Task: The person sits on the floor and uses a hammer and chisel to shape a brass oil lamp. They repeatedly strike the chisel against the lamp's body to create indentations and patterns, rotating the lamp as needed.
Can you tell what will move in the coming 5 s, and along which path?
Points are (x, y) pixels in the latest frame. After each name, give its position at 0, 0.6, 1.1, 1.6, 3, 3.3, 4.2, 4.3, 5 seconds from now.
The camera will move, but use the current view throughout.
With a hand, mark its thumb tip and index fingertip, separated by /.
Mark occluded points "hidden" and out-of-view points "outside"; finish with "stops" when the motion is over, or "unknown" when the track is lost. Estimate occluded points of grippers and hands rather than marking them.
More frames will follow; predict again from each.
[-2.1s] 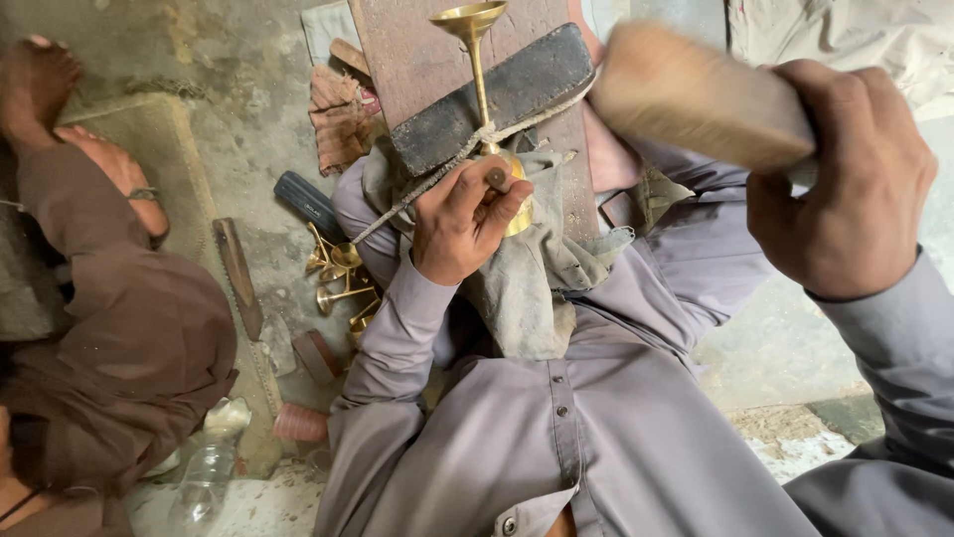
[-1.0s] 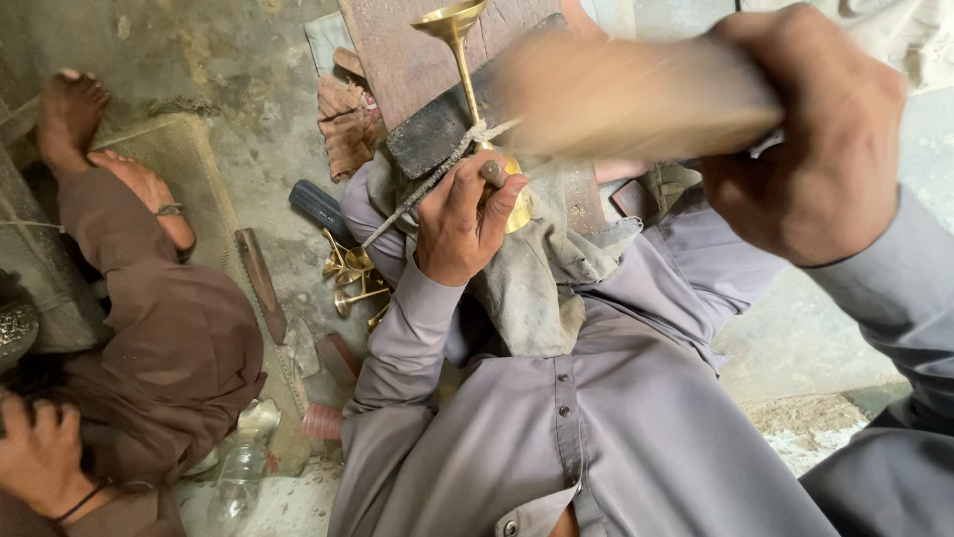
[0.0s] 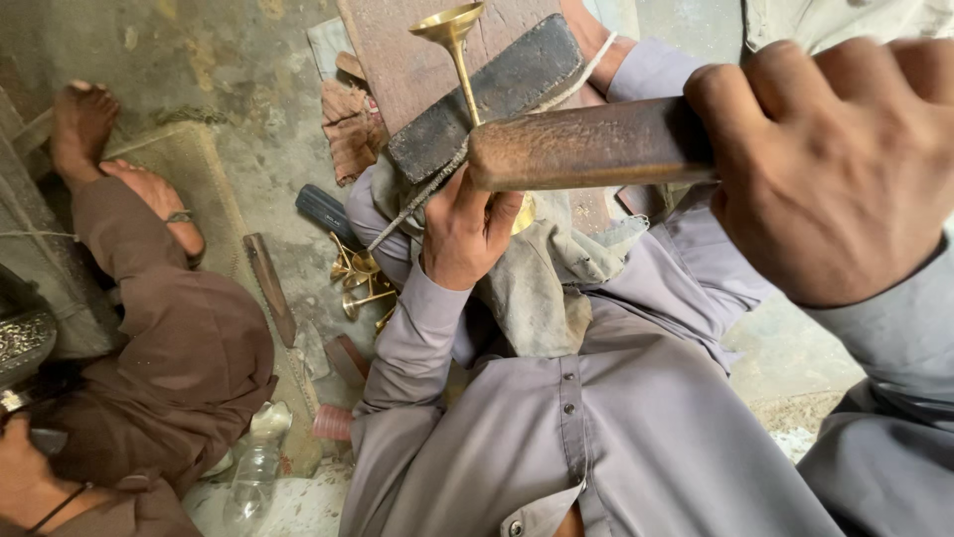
wooden mallet stick: (641, 143) (652, 128) (775, 235) (749, 95) (480, 18) (444, 52) (462, 86) (459, 99) (474, 103)
small metal chisel: hidden hidden (367, 236) (429, 156) (419, 152) (422, 150) (433, 172) (425, 178) (439, 183)
left hand: (514, 186)/(500, 149) (524, 183)/(511, 155) (399, 238)/(371, 223) (458, 179)/(433, 140) (445, 174)/(406, 136) (448, 177)/(407, 135) (453, 190)/(421, 151) (447, 191)/(410, 155) (458, 198)/(436, 157)
right hand: (734, 146)/(727, 106) (749, 148)/(736, 101) (730, 248)/(758, 246) (685, 208)/(719, 164) (503, 42)/(439, 7) (535, 38)/(472, 16) (546, 44)/(497, 26) (540, 42)/(484, 16) (547, 66)/(505, 43)

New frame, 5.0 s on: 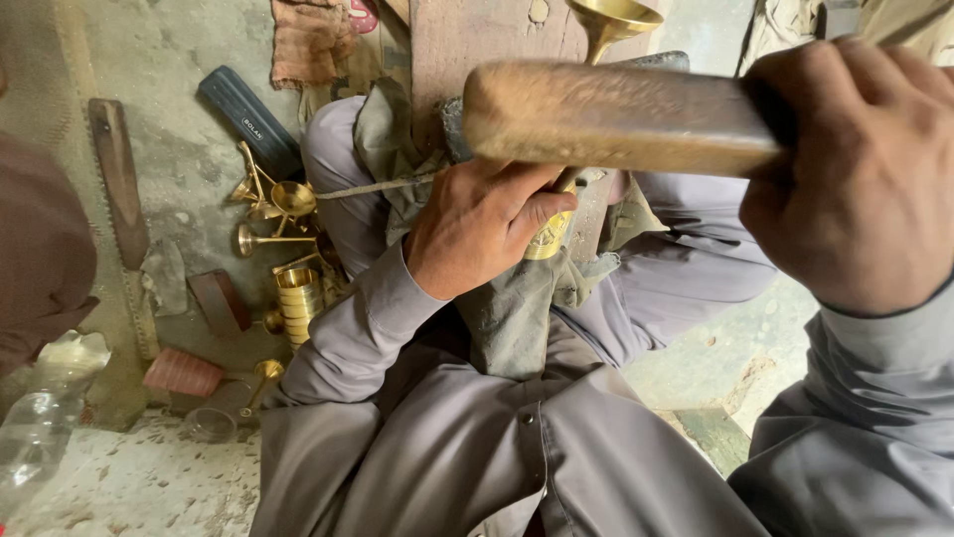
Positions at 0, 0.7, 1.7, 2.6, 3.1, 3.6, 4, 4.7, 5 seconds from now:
wooden mallet stick: (671, 119) (821, 74) (657, 135) (891, 80) (825, 115) (738, 166) (813, 114) (751, 146) (925, 148)
small metal chisel: (565, 180) (556, 164) hidden (576, 176) (552, 182) (563, 208) (573, 190) stops
left hand: (581, 206)/(580, 152) (568, 198)/(554, 147) (564, 205)/(559, 170) (571, 215)/(576, 158) (562, 219)/(564, 178) (573, 226)/(575, 191) (570, 226)/(573, 182) (574, 223)/(569, 188) (578, 227)/(575, 184)
right hand: (790, 130)/(781, 88) (734, 136)/(738, 68) (777, 129)/(774, 100) (817, 124)/(769, 100) (842, 166)/(855, 135) (799, 156)/(810, 126) (758, 167)/(783, 129) (824, 157)/(827, 134) (769, 206)/(796, 179)

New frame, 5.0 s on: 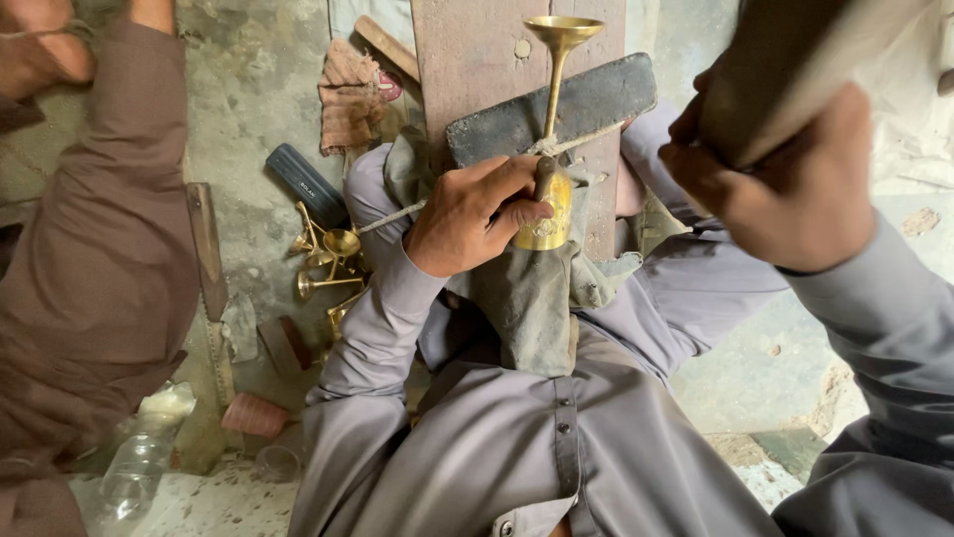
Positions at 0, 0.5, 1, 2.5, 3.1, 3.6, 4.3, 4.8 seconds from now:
wooden mallet stick: (797, 75) (669, 138) (669, 85) (659, 64) (616, 91) (626, 100) (605, 85) (642, 103)
small metal chisel: (543, 179) (535, 186) (494, 164) (506, 159) (520, 167) (532, 169) (513, 162) (540, 169)
left hand: (549, 211)/(539, 174) (546, 207)/(529, 184) (526, 179)/(499, 176) (532, 181)/(506, 164) (538, 184)/(520, 151) (544, 190)/(525, 155) (537, 174)/(504, 161) (550, 191)/(537, 151)
right hand: (694, 153)/(705, 124) (726, 130)/(717, 109) (789, 135)/(767, 84) (758, 88)/(727, 57) (738, 61)/(691, 38) (734, 73)/(706, 55) (718, 65)/(676, 16) (746, 72)/(716, 51)

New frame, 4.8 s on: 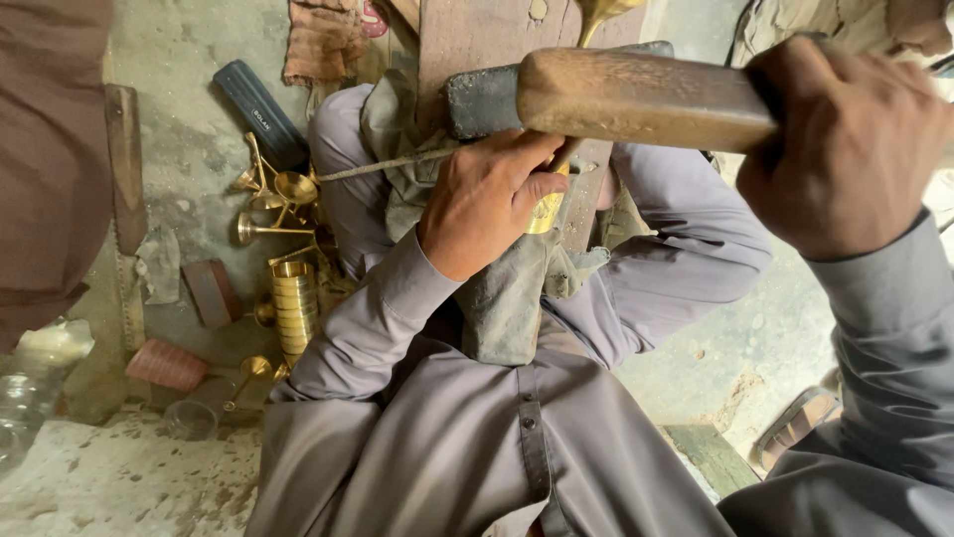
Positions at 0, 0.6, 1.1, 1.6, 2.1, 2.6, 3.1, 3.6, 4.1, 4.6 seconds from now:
wooden mallet stick: (686, 104) (854, 69) (710, 68) (782, 69) (812, 70) (816, 77) (676, 94) (720, 104) (879, 244) (717, 290)
small metal chisel: (562, 155) (545, 133) (570, 140) (554, 134) (565, 135) (594, 150) (555, 152) (586, 145) (470, 172) (363, 235)
left hand: (567, 181)/(564, 135) (565, 163)/(544, 136) (571, 179)/(562, 131) (564, 168)/(549, 127) (572, 171)/(557, 126) (578, 185)/(580, 138) (578, 166)/(558, 139) (584, 182)/(579, 135) (497, 192)/(481, 178) (395, 252)/(374, 227)
right hand: (800, 93)/(780, 64) (761, 106)/(809, 52) (790, 100)/(765, 54) (780, 112)/(778, 95) (766, 113)/(769, 65) (733, 124)/(783, 38) (772, 111)/(791, 64) (791, 142)/(800, 100) (770, 299)/(816, 285) (677, 291)/(690, 291)

